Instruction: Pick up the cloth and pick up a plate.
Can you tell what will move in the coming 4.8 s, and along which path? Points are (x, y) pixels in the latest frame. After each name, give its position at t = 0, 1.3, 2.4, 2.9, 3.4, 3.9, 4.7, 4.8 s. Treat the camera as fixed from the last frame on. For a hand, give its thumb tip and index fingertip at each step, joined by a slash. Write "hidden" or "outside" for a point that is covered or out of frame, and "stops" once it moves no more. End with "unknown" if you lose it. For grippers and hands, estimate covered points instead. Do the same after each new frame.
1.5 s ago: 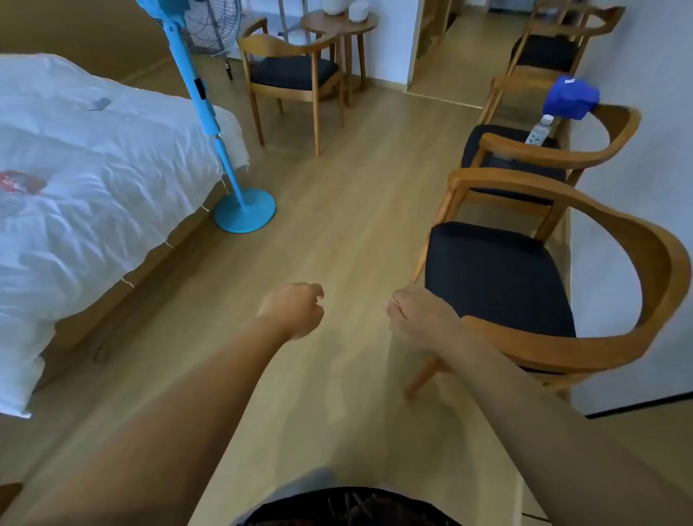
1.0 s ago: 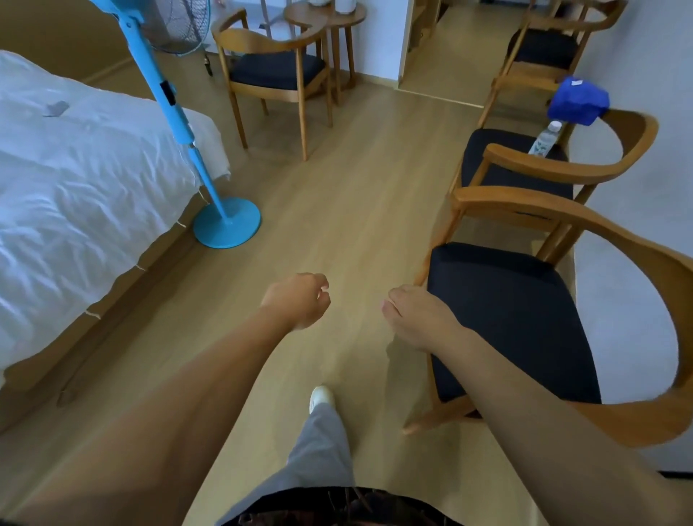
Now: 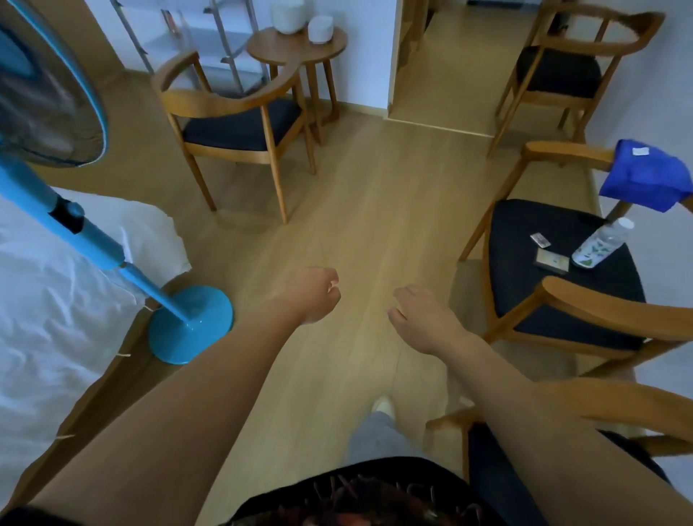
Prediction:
left hand: (335, 280)/(336, 275) (335, 78)/(336, 84) (327, 21)/(326, 27) (300, 0)/(300, 7) outside outside outside outside
right hand: (389, 303)/(394, 291) (372, 89)/(378, 90) (354, 25)/(354, 28) (320, 3)/(320, 8) outside/(304, 1) outside outside outside

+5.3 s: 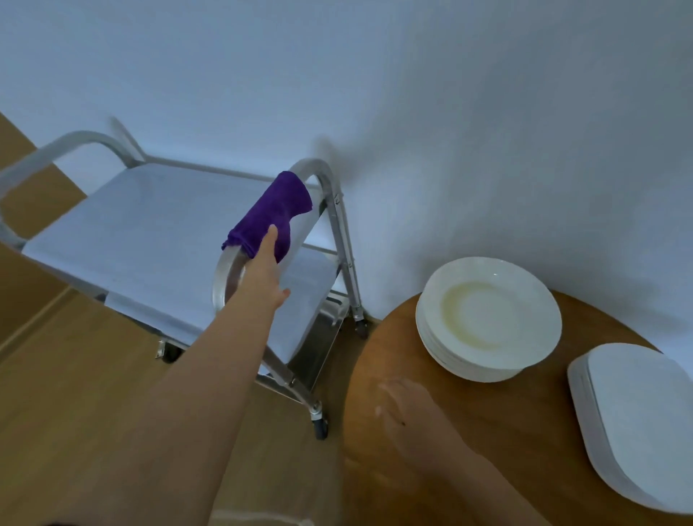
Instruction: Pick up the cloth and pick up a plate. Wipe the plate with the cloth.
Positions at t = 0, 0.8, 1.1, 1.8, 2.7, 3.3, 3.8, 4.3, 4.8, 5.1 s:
purple cloth: (269, 215) (282, 292) (342, 358) outside (523, 460) (567, 498) outside outside outside outside
round white plate: (492, 312) (492, 312) (492, 312) (492, 312) (486, 309) (488, 343) outside outside outside outside
left hand: (270, 227)/(255, 254) (253, 291)/(257, 284) (305, 356)/(310, 353) outside (450, 328)/(437, 331) (437, 368)/(440, 360) outside outside outside outside
right hand: (375, 400)/(374, 367) (330, 452)/(333, 421) (325, 441)/(374, 381) outside (535, 436)/(536, 441) (607, 482)/(599, 479) outside outside outside outside

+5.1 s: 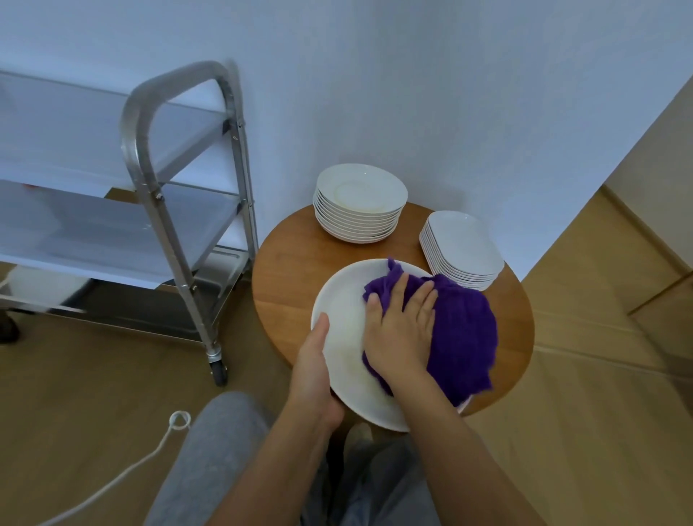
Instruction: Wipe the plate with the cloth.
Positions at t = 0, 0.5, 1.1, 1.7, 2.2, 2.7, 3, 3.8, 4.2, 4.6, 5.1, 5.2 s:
purple cloth: (449, 331) (396, 334) (421, 329) (391, 360) (388, 303) (425, 313) (429, 312) (446, 308) (432, 331) (434, 338) (478, 361) (475, 365)
round white plate: (384, 345) (387, 337) (378, 336) (386, 340) (387, 369) (396, 381) (349, 308) (375, 312) (384, 279) (388, 278) (396, 319) (412, 330)
left hand: (327, 312)/(351, 308) (313, 306)/(341, 308) (310, 301)/(344, 293) (313, 305)/(344, 315) (315, 295)/(354, 293) (340, 339)/(359, 323) (282, 282)/(292, 269) (319, 276)/(322, 271) (316, 270)/(315, 270) (332, 300)/(331, 290) (345, 351)/(344, 323) (372, 358)/(356, 334)
right hand: (378, 294)/(408, 271) (320, 344)/(315, 301) (383, 394)/(360, 366) (322, 411)/(301, 363) (323, 343)/(318, 283) (373, 288)/(381, 270) (406, 278)/(414, 264) (427, 274)/(437, 254) (428, 304)/(453, 285) (423, 311)/(445, 294) (450, 313)/(440, 319) (461, 303)/(447, 312)

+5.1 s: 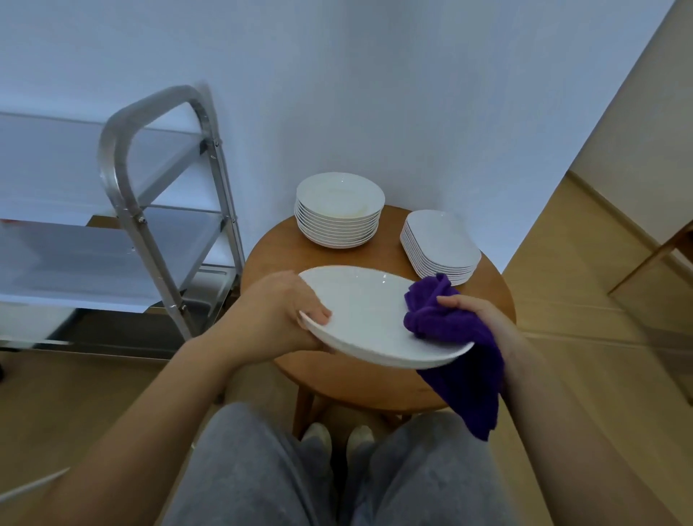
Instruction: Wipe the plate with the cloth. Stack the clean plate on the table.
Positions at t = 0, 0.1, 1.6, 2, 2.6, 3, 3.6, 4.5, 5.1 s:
purple cloth: (459, 347) (457, 351) (385, 318) (403, 280) (401, 310) (408, 323) (406, 320) (378, 279) (382, 273)
round white plate: (379, 316) (394, 323) (358, 290) (354, 301) (340, 293) (337, 271) (332, 299) (325, 304) (325, 304)
round white plate: (340, 195) (340, 195) (340, 195) (340, 195) (340, 195) (340, 195) (340, 195) (345, 180) (342, 173)
left hand: (333, 350)/(330, 324) (357, 352)/(341, 331) (301, 271)/(315, 271) (303, 280)/(321, 287) (304, 268)/(313, 272) (361, 287)/(341, 294) (362, 340)/(365, 324) (328, 214)/(323, 222) (317, 216)/(321, 216)
right hand: (429, 304)/(421, 311) (439, 294)/(427, 305) (372, 324)/(400, 271) (396, 251)/(398, 242) (399, 275)/(401, 275) (408, 280)/(413, 273) (404, 284)/(413, 277) (375, 247)/(383, 240) (389, 236)/(397, 233)

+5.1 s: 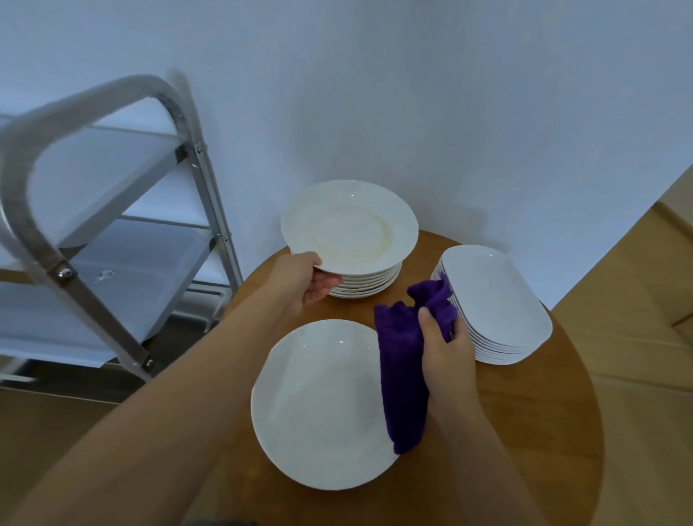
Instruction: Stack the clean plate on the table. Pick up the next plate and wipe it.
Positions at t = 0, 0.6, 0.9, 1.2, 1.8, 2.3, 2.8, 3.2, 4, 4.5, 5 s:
purple cloth: (407, 360) (473, 524) outside outside (386, 497) outside outside outside outside outside outside
round white plate: (350, 227) outside outside outside hidden hidden hidden hidden hidden hidden hidden
left hand: (316, 265)/(322, 265) (316, 363)/(319, 375) (266, 426)/(301, 406) (233, 440)/(271, 412) (292, 483)/(341, 464) (225, 480)/(286, 477) (260, 525)/(320, 504) outside (254, 484)/(309, 466) (239, 464)/(301, 453) outside/(306, 492)
right hand: (421, 305)/(433, 297) (460, 446)/(461, 408) (475, 487)/(473, 471) (469, 501)/(514, 428) (333, 428)/(346, 365) outside outside outside outside outside outside

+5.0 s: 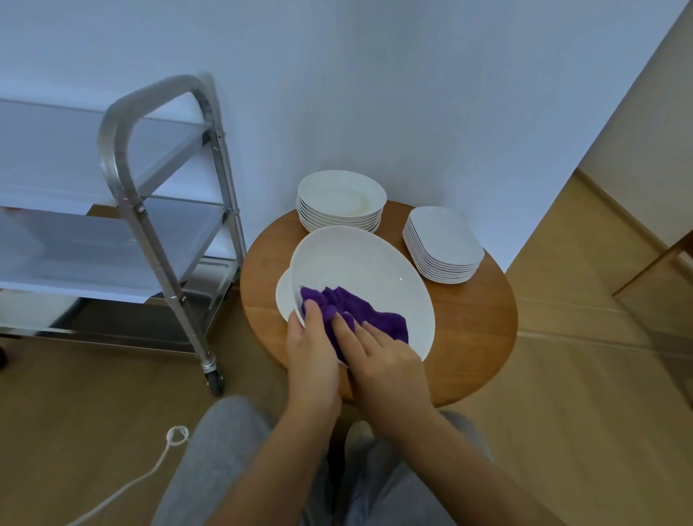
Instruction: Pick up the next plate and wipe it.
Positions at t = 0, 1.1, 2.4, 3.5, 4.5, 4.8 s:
purple cloth: (352, 318) (432, 362) (410, 283) (412, 302) (368, 301) (400, 307)
round white plate: (362, 296) (357, 293) (357, 291) (369, 277) (348, 270) (323, 264)
left hand: (311, 299)/(323, 297) (322, 287)/(308, 270) (332, 303)/(306, 247) (349, 245)/(352, 252) (324, 246)/(327, 243) (291, 233)/(293, 230)
right hand: (336, 371)/(335, 321) (421, 307)/(415, 304) (398, 279)/(434, 203) (414, 299)/(426, 306) (366, 309)/(364, 288) (405, 293)/(416, 274)

